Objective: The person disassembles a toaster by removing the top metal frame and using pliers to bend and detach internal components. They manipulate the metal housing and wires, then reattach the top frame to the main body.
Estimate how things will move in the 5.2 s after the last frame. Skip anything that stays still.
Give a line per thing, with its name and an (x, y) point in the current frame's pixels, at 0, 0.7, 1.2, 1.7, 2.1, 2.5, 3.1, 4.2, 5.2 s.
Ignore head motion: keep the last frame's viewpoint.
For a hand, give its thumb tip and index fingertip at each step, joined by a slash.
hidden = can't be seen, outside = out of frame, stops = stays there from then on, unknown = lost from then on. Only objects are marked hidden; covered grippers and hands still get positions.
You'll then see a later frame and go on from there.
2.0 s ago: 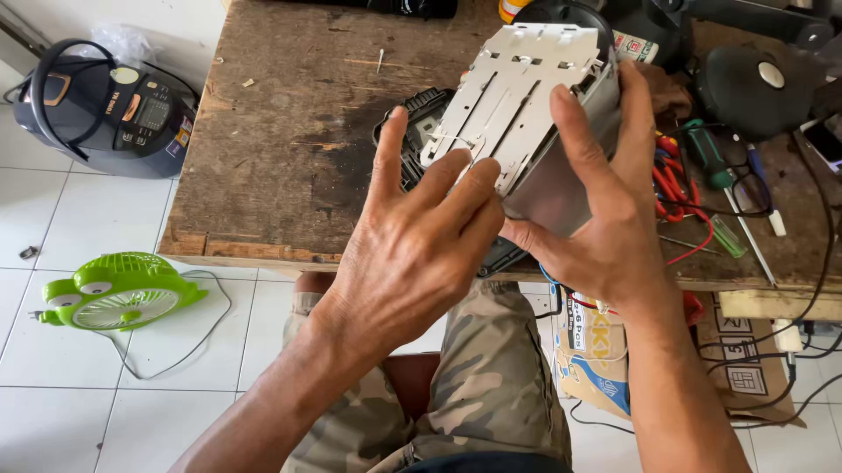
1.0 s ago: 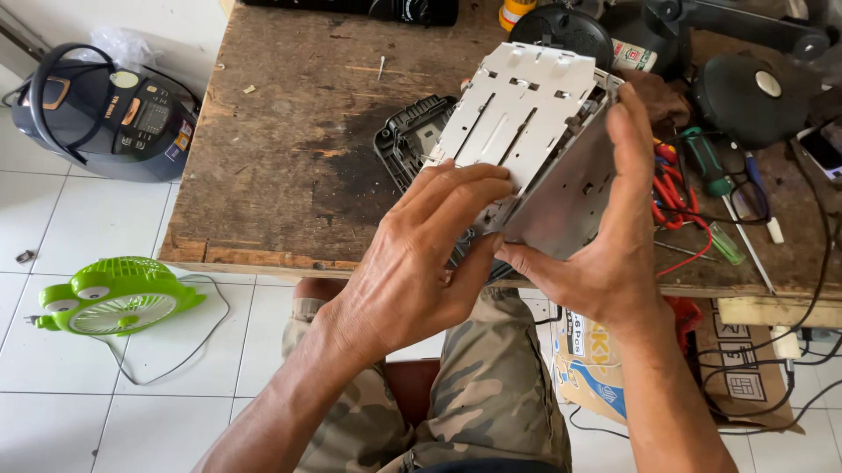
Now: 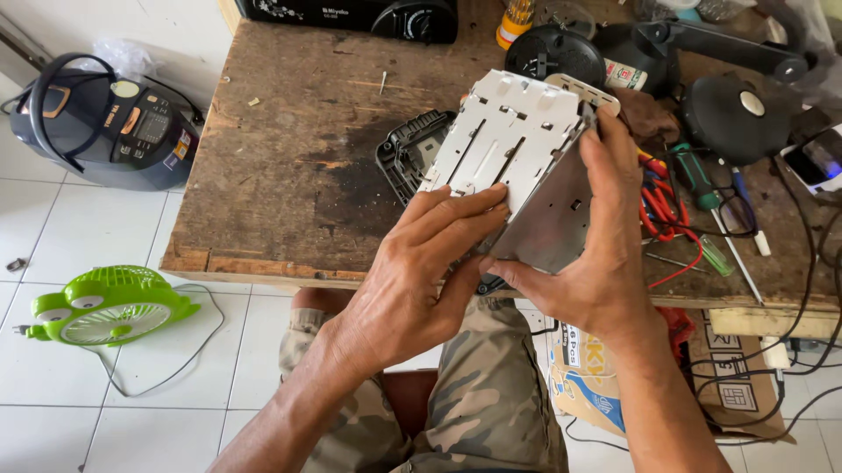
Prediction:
metal toaster chassis: (517, 176) (518, 180) (536, 184) (539, 185) (537, 186) (529, 191) (531, 194) (539, 199) (530, 196)
left hand: (483, 255)/(507, 212) (504, 228)/(531, 184) (533, 258)/(563, 228) (542, 259)/(570, 232) (540, 254)/(570, 231) (551, 249)/(573, 194) (542, 243)/(572, 194) (534, 221)/(578, 206) (587, 174)/(607, 170)
right hand: (482, 265)/(592, 139) (485, 266)/(588, 155) (516, 280)/(617, 191) (517, 279)/(612, 210) (516, 283)/(606, 211) (545, 259)/(598, 210) (525, 268)/(588, 207) (507, 291)/(602, 215) (504, 298)/(607, 206)

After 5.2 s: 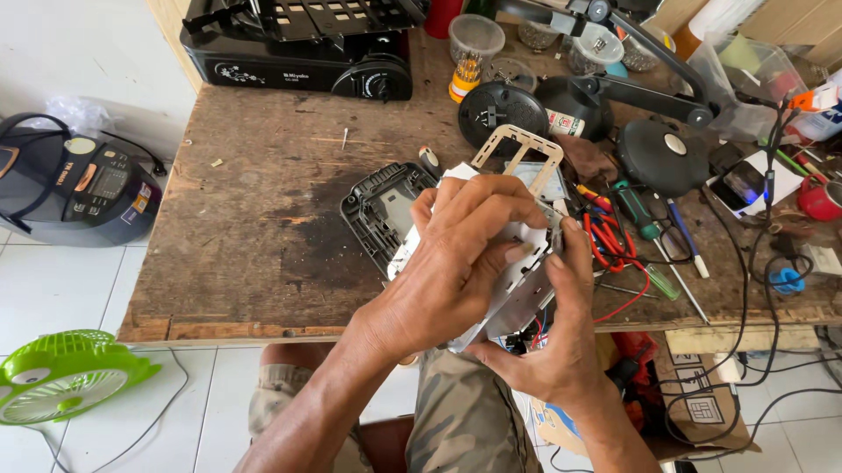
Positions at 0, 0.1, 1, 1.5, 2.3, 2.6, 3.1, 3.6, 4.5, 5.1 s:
metal toaster chassis: (480, 255) (481, 255) (484, 254) (485, 254) (490, 251) (492, 249) (495, 248) (488, 244) (476, 236) (475, 245)
left hand: (524, 240)/(542, 233) (514, 239)/(548, 201) (518, 235)/(560, 218) (509, 242)/(557, 211) (494, 273)/(513, 257) (459, 288)/(508, 277) (474, 315)/(513, 285) (451, 297)/(464, 263) (472, 305)/(467, 280) (469, 275)/(481, 262)
right hand: (468, 347)/(550, 259) (466, 345)/(552, 264) (467, 349)/(548, 252) (469, 345)/(540, 237) (470, 344)/(554, 244) (470, 345)/(561, 234) (466, 339)/(561, 233) (452, 324)/(544, 217) (462, 300)/(541, 206) (450, 332)/(531, 231)

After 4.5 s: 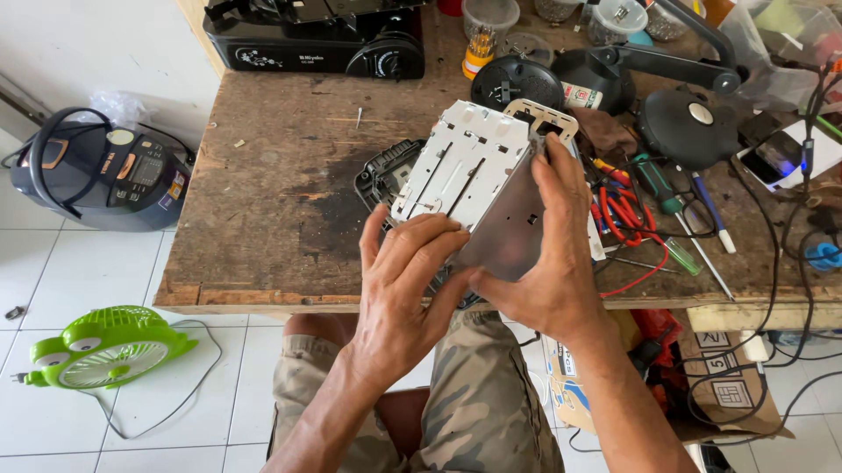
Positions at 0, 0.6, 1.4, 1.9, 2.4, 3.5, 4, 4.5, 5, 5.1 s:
metal toaster chassis: (476, 197) (475, 205) (470, 223) (460, 230) (467, 239) (489, 240) (490, 235) (477, 231) (470, 228) (462, 226)
left hand: (474, 264)/(467, 240) (469, 234)/(481, 222) (475, 245)/(503, 146) (488, 261)/(501, 164) (488, 275)/(509, 162) (500, 267)/(510, 177) (479, 266)/(487, 183) (457, 250)/(460, 170) (431, 246)/(436, 151) (419, 245)/(421, 146)
right hand: (465, 263)/(539, 163) (453, 292)/(529, 189) (463, 307)/(519, 192) (468, 302)/(514, 210) (525, 240)/(533, 215) (527, 226)/(523, 181) (619, 241)/(637, 214) (540, 258)/(544, 230) (530, 261)/(529, 234) (525, 259)/(523, 234)

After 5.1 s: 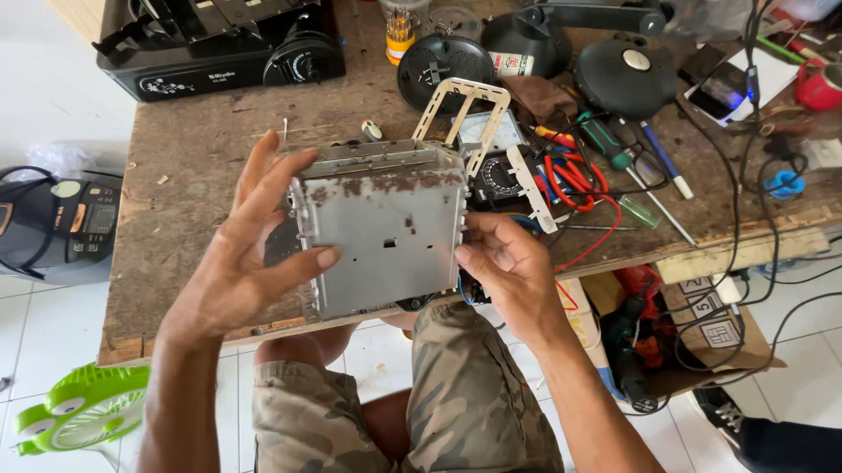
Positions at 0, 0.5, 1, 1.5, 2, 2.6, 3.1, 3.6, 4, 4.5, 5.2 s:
metal toaster chassis: (382, 230) (357, 219) (361, 209) (364, 211) (377, 208) (386, 204) (384, 204) stops
left hand: (330, 260)/(312, 156) (288, 246)/(256, 150) (310, 216)/(285, 144) (313, 217)/(277, 145) (395, 250)/(377, 180) (399, 234)/(381, 189) (404, 228)/(370, 188) (403, 217)/(366, 182) (406, 210)/(367, 175) (411, 217)/(380, 175) (409, 236)/(377, 169)
right hand: (459, 250)/(456, 223) (421, 260)/(428, 240) (407, 279)/(422, 243) (484, 254)/(503, 208) (426, 226)/(416, 179) (425, 228)/(419, 190) (427, 230)/(423, 194) (424, 234)/(422, 201) (422, 232)/(429, 181) (422, 231)/(426, 177) (428, 219)/(425, 170)

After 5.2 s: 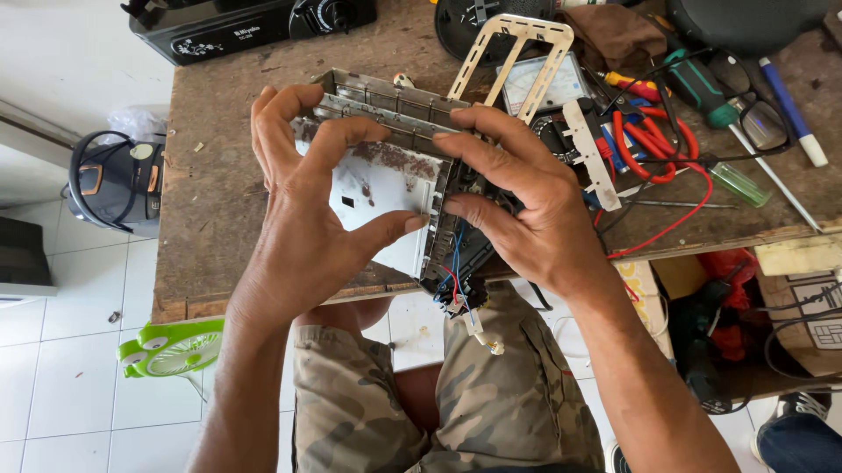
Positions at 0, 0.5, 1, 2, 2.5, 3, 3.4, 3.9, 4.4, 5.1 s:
left hand: (423, 219)/(383, 139) (421, 233)/(383, 137) (429, 227)/(379, 137) (427, 211)/(392, 140) (425, 192)/(391, 137) (422, 249)/(397, 110) (422, 245)/(399, 105) (422, 258)/(400, 101) (421, 265)/(386, 94) (429, 256)/(384, 99)
right hand: (446, 198)/(441, 140) (444, 200)/(441, 141) (443, 202)/(440, 141) (449, 197)/(444, 138) (438, 211)/(439, 124) (448, 213)/(443, 110) (420, 226)/(445, 107) (435, 229)/(444, 109) (437, 230)/(442, 110) (446, 233)/(438, 115)

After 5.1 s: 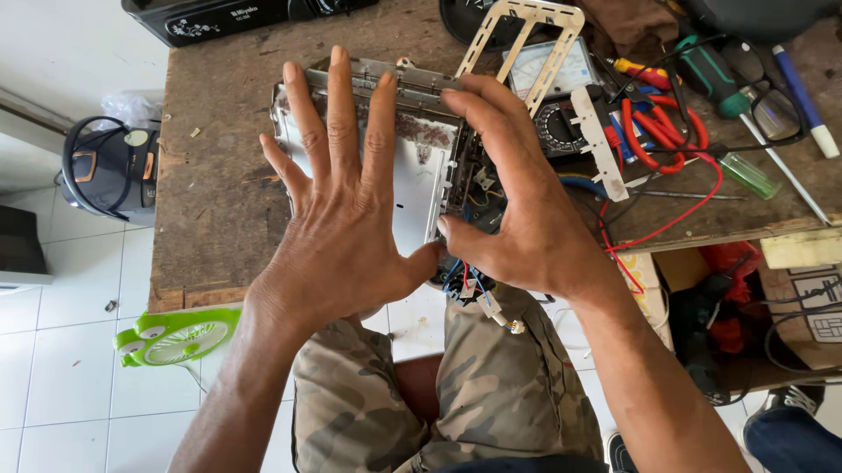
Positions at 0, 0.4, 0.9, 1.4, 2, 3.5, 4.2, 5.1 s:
left hand: (433, 246)/(389, 80) (433, 251)/(391, 81) (433, 250)/(386, 82) (429, 257)/(392, 86) (423, 250)/(392, 86) (469, 231)/(402, 78) (455, 223)/(411, 84) (458, 179)/(427, 110)
right hand: (452, 222)/(446, 98) (452, 222)/(443, 100) (454, 219)/(446, 97) (454, 222)/(446, 98) (432, 217)/(447, 93) (456, 188)/(487, 117) (463, 154)/(460, 142) (456, 142)/(460, 149)

